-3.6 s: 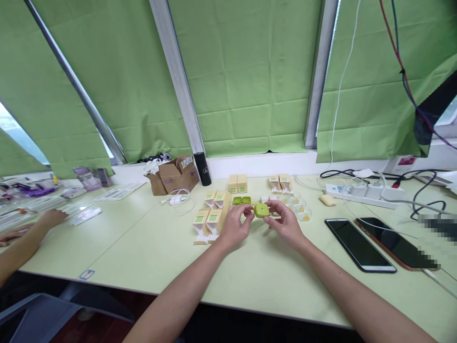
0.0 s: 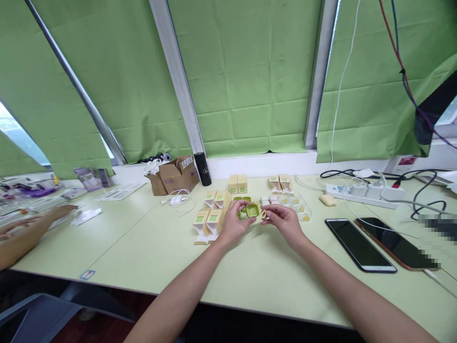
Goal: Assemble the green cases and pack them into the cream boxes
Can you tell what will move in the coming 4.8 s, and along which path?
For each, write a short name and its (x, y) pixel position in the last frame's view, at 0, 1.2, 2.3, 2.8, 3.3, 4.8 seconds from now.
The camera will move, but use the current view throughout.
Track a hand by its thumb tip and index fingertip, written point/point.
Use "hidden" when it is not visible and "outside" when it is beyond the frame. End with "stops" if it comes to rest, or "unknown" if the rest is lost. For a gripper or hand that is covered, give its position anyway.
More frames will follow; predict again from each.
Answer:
green case: (252, 211) (255, 213) (257, 217) stops
left hand: (255, 218)/(250, 205) (259, 221)/(254, 208) (261, 225)/(261, 209) (263, 226)/(263, 209) (263, 226)/(263, 210) (261, 223)/(260, 207)
right hand: (264, 211)/(262, 209) (263, 213)/(268, 210) (267, 217)/(261, 216) (266, 217)/(262, 219) (266, 217)/(262, 221) (268, 221)/(260, 212)

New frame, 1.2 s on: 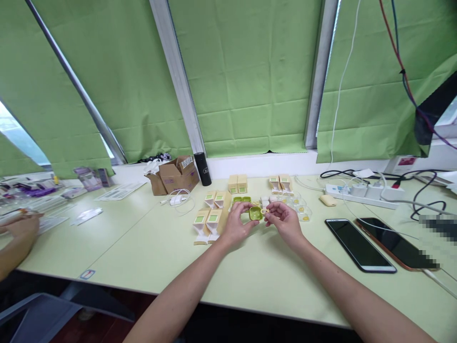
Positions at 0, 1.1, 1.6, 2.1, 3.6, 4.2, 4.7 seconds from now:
small gold metal fitting: (264, 215) (261, 217) hidden hidden (257, 217) (254, 212) (256, 210)
left hand: (258, 221)/(254, 208) (261, 225)/(261, 209) (263, 226)/(262, 210) (263, 227)/(263, 210) (261, 223)/(260, 208) (258, 218)/(257, 203) (256, 213)/(257, 213)
right hand: (263, 213)/(268, 210) (267, 217)/(261, 216) (266, 217)/(262, 219) (266, 217)/(262, 221) (268, 221)/(260, 212) (267, 219)/(261, 203) (268, 219)/(262, 206)

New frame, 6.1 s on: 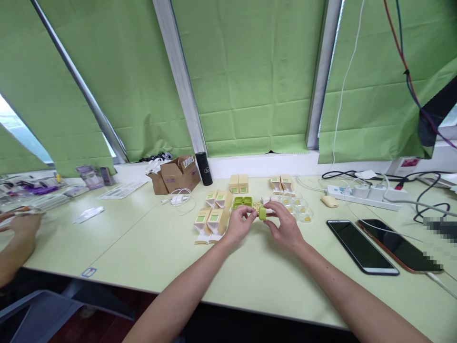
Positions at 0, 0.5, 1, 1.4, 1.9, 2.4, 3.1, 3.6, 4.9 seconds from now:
left hand: (258, 212)/(256, 214) (258, 211)/(256, 213) (258, 211)/(256, 213) (258, 210)/(256, 213) (253, 208)/(251, 209) (263, 222)/(261, 205) (260, 218)/(259, 206) stops
right hand: (268, 218)/(263, 207) (268, 218)/(263, 207) (268, 218)/(263, 207) (269, 218)/(264, 207) (269, 217)/(265, 205) (269, 219)/(262, 205) (267, 219)/(260, 214) stops

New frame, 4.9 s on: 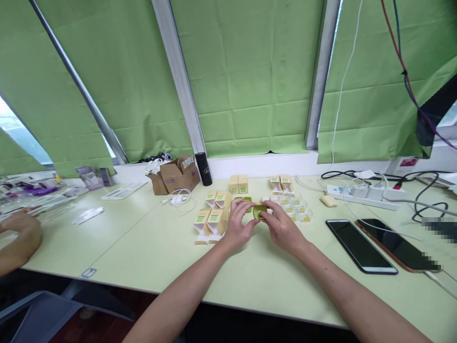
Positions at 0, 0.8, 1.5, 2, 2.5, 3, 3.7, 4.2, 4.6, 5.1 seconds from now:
green case: (260, 212) (261, 210) (260, 210) (261, 211) (260, 214) (252, 209) stops
left hand: (259, 219)/(258, 206) (257, 217)/(257, 204) (255, 211)/(254, 212) (261, 219)/(259, 204) (263, 222)/(263, 206) (254, 218)/(251, 203) stops
right hand: (267, 219)/(257, 215) (266, 217)/(261, 209) (265, 218)/(262, 205) (264, 217)/(262, 206) (265, 219)/(262, 205) (285, 211)/(282, 210) (281, 212)/(278, 212) (277, 202)/(277, 202) (275, 205)/(272, 208) (270, 212)/(272, 205)

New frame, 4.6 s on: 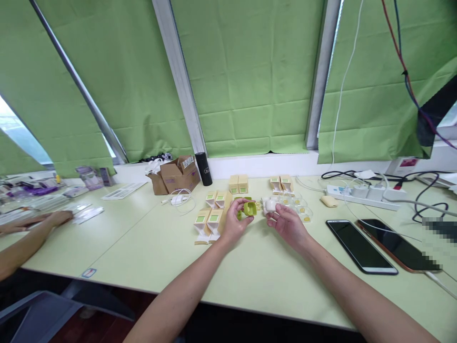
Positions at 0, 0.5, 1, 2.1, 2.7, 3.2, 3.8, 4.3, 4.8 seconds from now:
green case: (250, 209) (251, 210) (252, 210) (257, 215) (259, 215) (260, 210) (257, 206) (257, 210) (257, 212)
white plastic insert: (271, 205) (271, 208) (272, 211) (264, 214) (264, 214) (266, 209) (261, 209) (262, 215) (263, 214)
left hand: (254, 217)/(248, 203) (255, 218)/(249, 204) (254, 218)/(250, 204) (259, 223)/(259, 208) (261, 223)/(258, 208) (261, 219)/(259, 202) (258, 215)/(255, 199) (262, 216)/(260, 202) (263, 215)/(259, 205)
right hand: (275, 205)/(272, 208) (270, 213)/(272, 205) (267, 212)/(269, 207) (263, 214)/(262, 213) (262, 212)/(260, 207) (265, 210)/(265, 206) (261, 215)/(265, 210) (263, 220)/(256, 211) (263, 218)/(256, 211)

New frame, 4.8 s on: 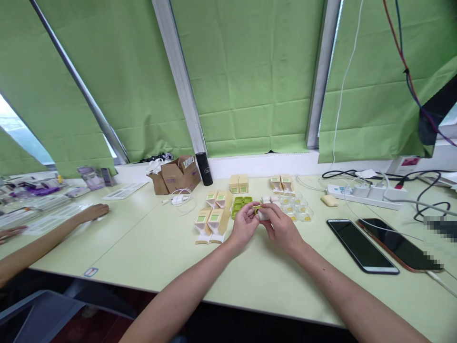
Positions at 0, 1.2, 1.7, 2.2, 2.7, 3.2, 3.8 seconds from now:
small gold metal fitting: hidden hidden hidden (258, 215) (263, 215) (259, 212) (251, 202)
right hand: (264, 218)/(256, 210) (265, 218)/(258, 212) (267, 218)/(262, 204) (265, 211)/(268, 203) (268, 206)/(265, 209) (269, 206)/(266, 218) (277, 211)/(277, 215)

